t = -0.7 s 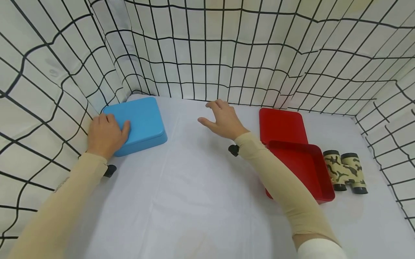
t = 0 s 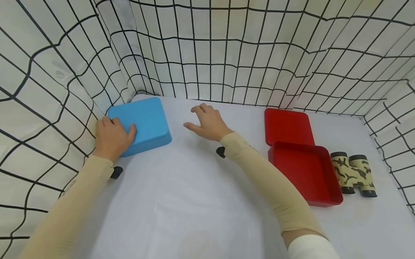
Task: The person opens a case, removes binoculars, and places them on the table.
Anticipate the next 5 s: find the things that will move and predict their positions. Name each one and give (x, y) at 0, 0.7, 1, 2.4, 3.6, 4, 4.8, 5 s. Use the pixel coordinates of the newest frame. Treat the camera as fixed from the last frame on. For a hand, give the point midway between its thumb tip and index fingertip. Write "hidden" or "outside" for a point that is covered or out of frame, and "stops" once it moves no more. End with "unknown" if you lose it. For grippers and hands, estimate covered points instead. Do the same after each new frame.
blue case base: (147, 146) (147, 146) (147, 145) (151, 149) (158, 160) stops
blue case lid: (138, 123) (139, 123) (138, 122) (146, 125) (156, 134) stops
left hand: (117, 127) (118, 128) (118, 128) (120, 129) (128, 131) stops
right hand: (181, 118) (171, 122) (165, 123) (161, 130) (175, 142) (172, 134) (170, 129) (170, 130)

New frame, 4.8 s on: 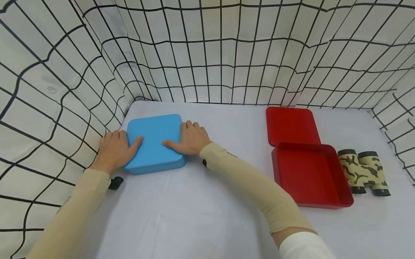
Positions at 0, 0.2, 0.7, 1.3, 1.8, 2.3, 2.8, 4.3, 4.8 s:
blue case base: (156, 168) (157, 167) (157, 169) (159, 171) (161, 174) (163, 176) (165, 178) (171, 186) (174, 189)
blue case lid: (154, 141) (154, 141) (155, 142) (158, 144) (161, 146) (163, 148) (165, 150) (173, 156) (176, 159)
left hand: (126, 139) (126, 140) (127, 140) (129, 141) (132, 144) (134, 145) (136, 146) (144, 152) (147, 154)
right hand: (168, 135) (168, 135) (169, 138) (172, 141) (175, 144) (177, 146) (179, 149) (188, 157) (191, 160)

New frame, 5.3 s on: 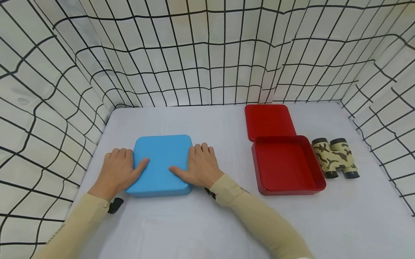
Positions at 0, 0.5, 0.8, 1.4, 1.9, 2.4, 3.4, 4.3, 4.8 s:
left hand: (132, 162) (133, 161) (133, 159) (129, 155) (126, 154) (129, 156) stops
right hand: (175, 163) (177, 164) (177, 162) (182, 155) (183, 157) (183, 160) (183, 163) stops

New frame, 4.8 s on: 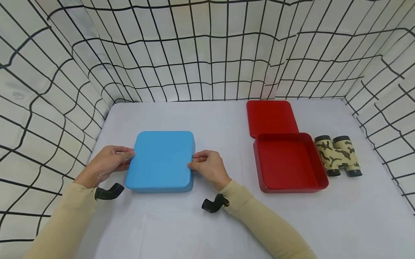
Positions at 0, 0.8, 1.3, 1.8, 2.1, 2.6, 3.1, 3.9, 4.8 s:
left hand: (128, 153) (128, 154) (129, 154) (129, 154) (129, 154) (127, 153) (127, 153) (128, 149) (128, 144)
right hand: (183, 161) (183, 161) (182, 161) (182, 161) (182, 161) (181, 161) (181, 162) (182, 155) (181, 151)

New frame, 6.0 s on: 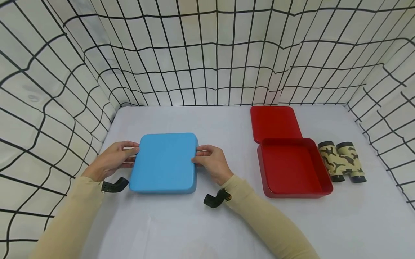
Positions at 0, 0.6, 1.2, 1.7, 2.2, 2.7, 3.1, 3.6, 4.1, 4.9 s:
blue case lid: (165, 161) (165, 160) (167, 157) (171, 154) (177, 153) (184, 152) (190, 151) (200, 150) (205, 150) (213, 149)
left hand: (134, 148) (133, 147) (132, 147) (134, 146) (139, 146) (147, 144) (153, 144) (162, 142) (167, 142) (176, 141)
right hand: (186, 154) (188, 153) (190, 149) (194, 146) (200, 146) (208, 144) (214, 143) (223, 142) (228, 142) (235, 142)

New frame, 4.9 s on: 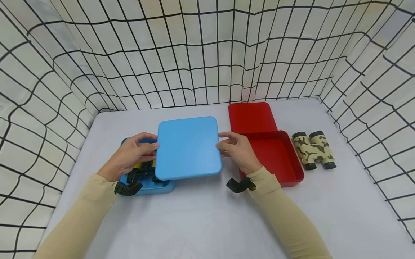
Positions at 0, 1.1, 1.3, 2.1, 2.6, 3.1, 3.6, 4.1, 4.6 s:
blue case lid: (189, 147) (195, 149) (196, 149) (195, 145) (193, 141) (190, 137) (186, 132) (183, 124) (181, 117)
left hand: (151, 141) (159, 143) (159, 143) (159, 139) (157, 136) (154, 131) (152, 126) (150, 120) (149, 112)
right hand: (209, 139) (216, 141) (216, 141) (214, 137) (213, 134) (209, 130) (206, 124) (203, 117) (200, 110)

